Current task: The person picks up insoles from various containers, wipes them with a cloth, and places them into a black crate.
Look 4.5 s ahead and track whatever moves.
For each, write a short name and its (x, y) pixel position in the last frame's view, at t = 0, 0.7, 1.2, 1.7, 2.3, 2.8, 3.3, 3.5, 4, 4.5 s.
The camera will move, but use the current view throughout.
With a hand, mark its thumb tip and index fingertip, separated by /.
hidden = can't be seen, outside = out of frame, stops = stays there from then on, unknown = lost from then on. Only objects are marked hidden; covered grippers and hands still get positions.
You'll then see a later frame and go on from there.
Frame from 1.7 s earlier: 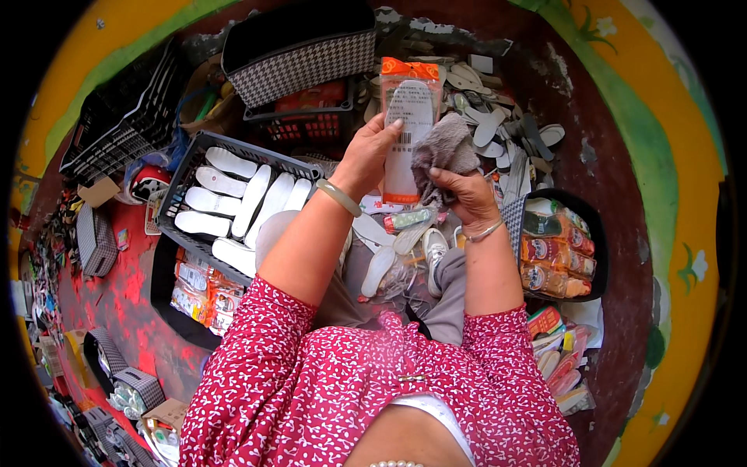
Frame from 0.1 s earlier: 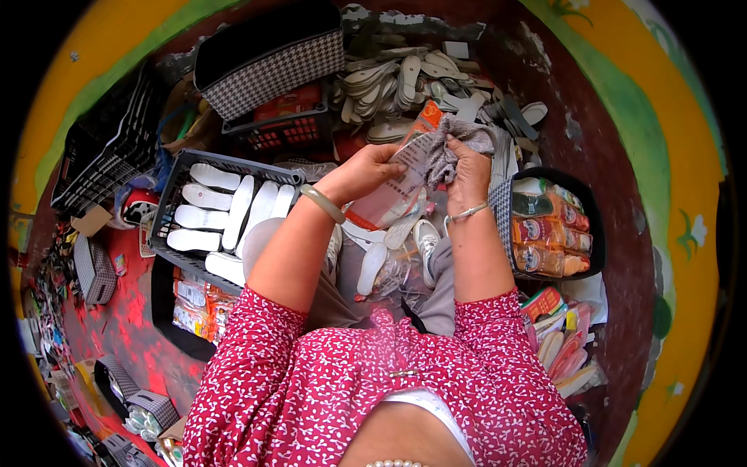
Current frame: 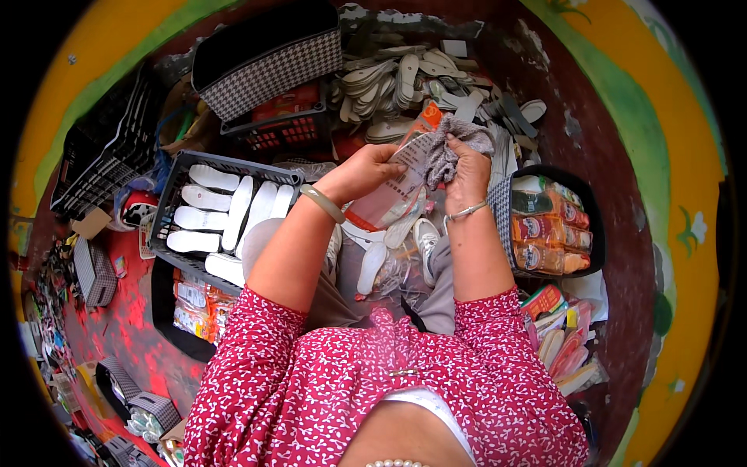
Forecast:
white insoles in orange-edged packet: (397, 173) (380, 190) (392, 190) (377, 132) (354, 116) (311, 109) (241, 142) (172, 245) (219, 302) (238, 287)
gray wiping cloth: (455, 146) (454, 143) (455, 127) (481, 134) (392, 188) (404, 175) (431, 190) (436, 189) (433, 194) (443, 205)
left hand: (405, 171)/(412, 160) (386, 184)/(393, 175) (402, 182)/(407, 177) (367, 125)/(377, 116) (344, 108)/(351, 94) (296, 104)/(297, 93) (219, 156)/(215, 143) (166, 255)/(160, 244) (215, 310)/(212, 306) (233, 302)/(236, 302)
right hand: (447, 134)/(454, 123) (467, 143)/(453, 126) (439, 127)/(441, 114) (512, 118)/(496, 108) (382, 159)/(376, 150) (394, 163)/(388, 156) (428, 157)/(420, 158) (435, 158)/(426, 158) (433, 166)/(426, 166) (443, 178)/(436, 178)

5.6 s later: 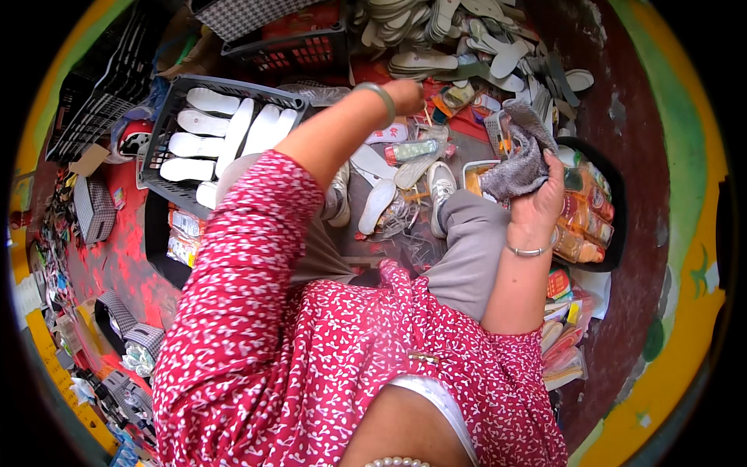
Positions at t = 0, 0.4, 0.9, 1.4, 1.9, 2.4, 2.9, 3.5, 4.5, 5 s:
gray wiping cloth: (519, 158) (532, 177) (511, 175) (509, 177) (507, 177) (504, 182) (507, 185) (512, 167) (474, 100) (469, 104)
green insoles in red-edged clear packet: (414, 149) (414, 149) (414, 149) (414, 149) (414, 149) (414, 149) (416, 152) (426, 113) (450, 36) (431, 30)
small insole with white and tan sides: (376, 207) (377, 203) (384, 205) (414, 180) (410, 134) (364, 121) stops
left hand: (418, 107)/(414, 106) (372, 210)/(366, 209) (374, 206)/(375, 199) (403, 179)/(412, 173) (399, 141)/(410, 139) (370, 155)/(370, 152) (399, 162)/(404, 150) (418, 133)/(428, 115) (366, 37)/(382, 25) (361, 30)/(364, 14)
right hand: (544, 151)/(537, 136) (559, 170)/(549, 161) (539, 166)/(530, 153) (536, 169)/(523, 157) (534, 171)/(521, 158) (530, 175)/(518, 164) (535, 184)/(522, 168) (540, 167)/(527, 154) (505, 60)/(501, 57) (492, 69)/(492, 56)

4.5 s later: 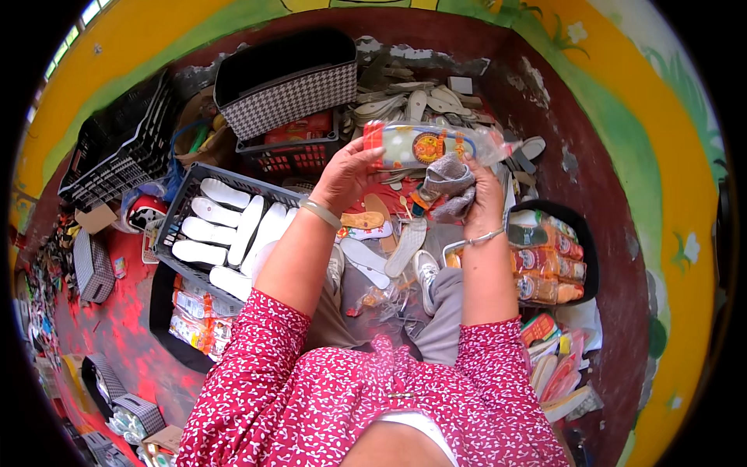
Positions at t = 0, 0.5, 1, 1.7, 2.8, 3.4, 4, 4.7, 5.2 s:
gray wiping cloth: (449, 187) (446, 191) (423, 187) (380, 182) (498, 169) (435, 184) (444, 177) (453, 208) (456, 147)
green insoles in red-edged clear packet: (432, 146) (417, 139) (370, 165) (393, 151) (428, 203) (433, 230) (434, 229) (420, 197) (439, 214)
left hand: (380, 150)/(387, 141) (374, 145)/(374, 132) (359, 134)/(378, 127) (381, 153)/(406, 147) (428, 193)/(434, 165) (430, 217)/(438, 199) (435, 214)/(443, 193) (418, 176)/(422, 153) (430, 194)/(435, 168)
right hand: (466, 155)/(464, 153) (459, 162)/(457, 153) (396, 205)/(384, 189) (403, 196)/(401, 170) (520, 158)/(504, 146) (449, 174)/(447, 166) (454, 172)/(442, 170) (453, 176)/(445, 172) (459, 172)/(462, 147)

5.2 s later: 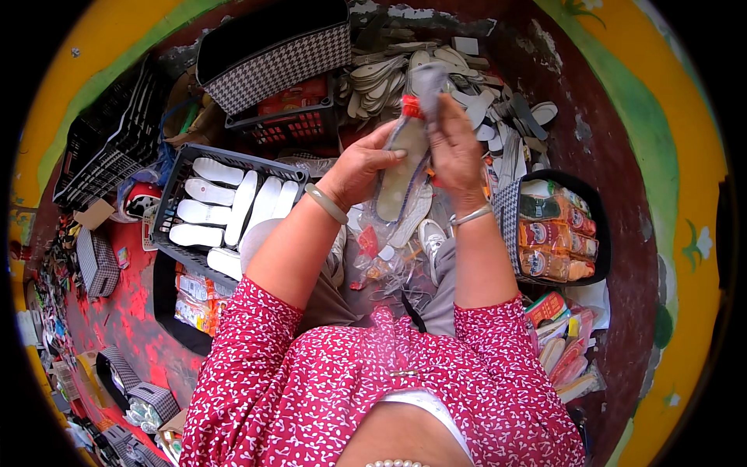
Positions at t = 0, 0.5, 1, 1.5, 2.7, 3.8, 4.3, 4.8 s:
gray wiping cloth: (430, 96) (357, 131) (410, 197) (422, 144) (395, 183) (391, 184) (406, 183) (479, 128)
green insoles in red-edged clear packet: (399, 172) (372, 148) (352, 123) (388, 151) (378, 137) (347, 130) (347, 131) (419, 137)
left hand: (400, 151)/(409, 122) (357, 120)/(368, 104) (342, 106)/(348, 78) (392, 134)/(395, 105) (358, 109)/(372, 103) (301, 98)/(313, 87) (297, 101)/(308, 94) (374, 123)/(380, 109)
right hand: (436, 125)/(437, 95) (389, 162)/(366, 139) (438, 170)/(414, 145) (454, 132)/(440, 101) (398, 162)/(395, 150) (401, 181)/(390, 164) (429, 183)/(415, 168) (493, 149)/(472, 134)

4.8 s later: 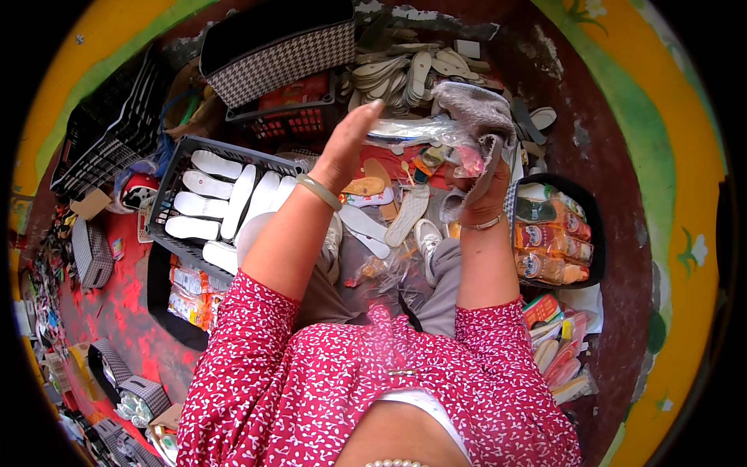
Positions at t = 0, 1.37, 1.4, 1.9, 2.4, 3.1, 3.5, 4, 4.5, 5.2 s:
gray wiping cloth: (479, 126) (511, 122) (483, 116) (392, 151) (402, 129) (430, 134) (468, 134) (436, 175) (507, 146) (443, 159)
green insoles in red-edged clear packet: (418, 133) (404, 160) (403, 162) (383, 214) (399, 210) (403, 201) (397, 197) (391, 218) (400, 191) (400, 190)
left hand: (374, 118)/(380, 105) (409, 153)/(416, 123) (410, 154)/(415, 121) (412, 190)/(422, 169) (417, 163)/(425, 134) (406, 200)/(439, 146) (405, 179)/(429, 133) (414, 207)/(449, 161) (396, 180)/(428, 118) (426, 155)/(437, 147)
right hand: (492, 147)/(471, 131) (493, 144)/(511, 115) (466, 149)/(490, 111) (408, 158)/(427, 119) (416, 153)/(416, 131) (466, 131)/(463, 116) (463, 144)/(468, 119) (444, 124)/(444, 134) (524, 132)/(498, 112) (453, 130)/(454, 123)

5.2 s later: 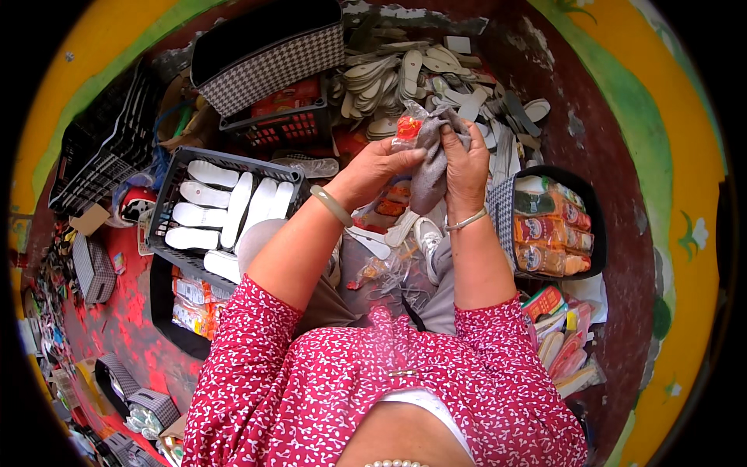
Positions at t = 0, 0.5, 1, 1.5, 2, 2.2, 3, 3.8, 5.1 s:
gray wiping cloth: (437, 155) (480, 143) (451, 168) (413, 200) (425, 201) (424, 202) (478, 152) (421, 171) (499, 143)
green insoles in red-edged clear packet: (394, 189) (401, 177) (407, 179) (377, 206) (369, 212) (365, 208) (358, 146) (391, 168) (388, 190)
left hand: (419, 152)/(430, 144) (411, 153)/(425, 147) (405, 175)/(404, 177) (405, 184)/(401, 183) (404, 203)/(404, 195) (398, 195)/(401, 188) (360, 116)/(370, 127) (404, 145)/(406, 156) (409, 169)/(407, 169)
right hand: (445, 126)/(446, 118) (506, 122)/(492, 114) (463, 141)/(450, 117) (411, 195)/(415, 182) (427, 192)/(420, 186) (428, 194)/(421, 188) (496, 147)/(483, 136) (433, 150)/(422, 133) (530, 130)/(515, 130)

